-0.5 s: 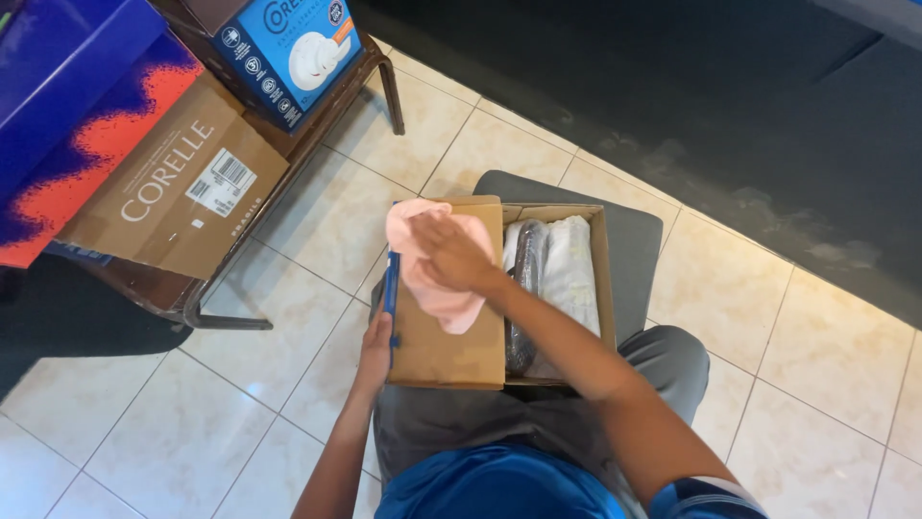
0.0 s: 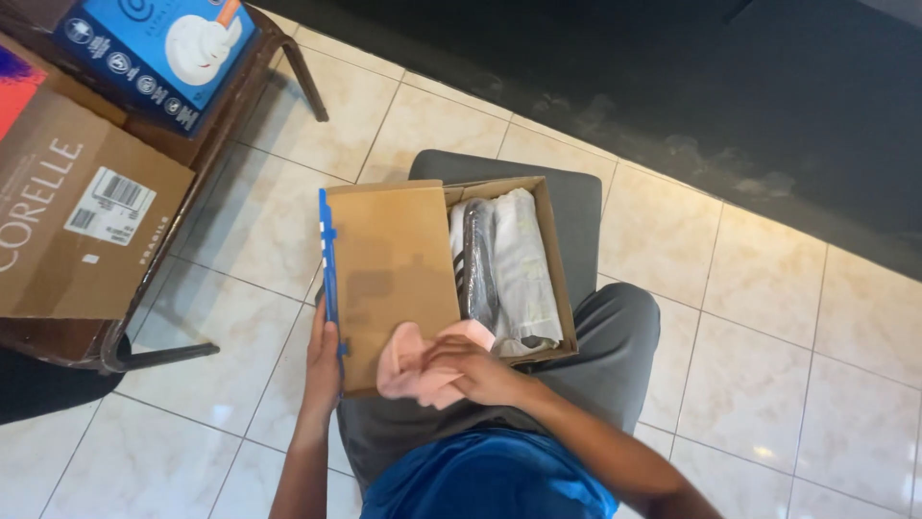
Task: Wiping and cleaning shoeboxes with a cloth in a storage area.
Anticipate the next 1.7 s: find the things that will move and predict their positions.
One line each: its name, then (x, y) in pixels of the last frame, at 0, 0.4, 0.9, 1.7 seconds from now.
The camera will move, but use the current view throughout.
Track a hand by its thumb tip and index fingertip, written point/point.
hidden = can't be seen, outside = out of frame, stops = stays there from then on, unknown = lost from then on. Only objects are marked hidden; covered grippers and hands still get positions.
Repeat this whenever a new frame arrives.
pink cloth: (429, 363) (658, 324) (498, 289) (561, 309)
blue shoebox with white stripes and hinged lid: (452, 281) (522, 272) (512, 269) (507, 269)
left hand: (332, 319)/(329, 289) (488, 340)/(492, 296) (469, 354)/(448, 321) (493, 366)/(458, 314)
right hand: (445, 372)/(425, 363) (602, 355)/(588, 349) (472, 321)/(459, 287) (535, 336)/(539, 304)

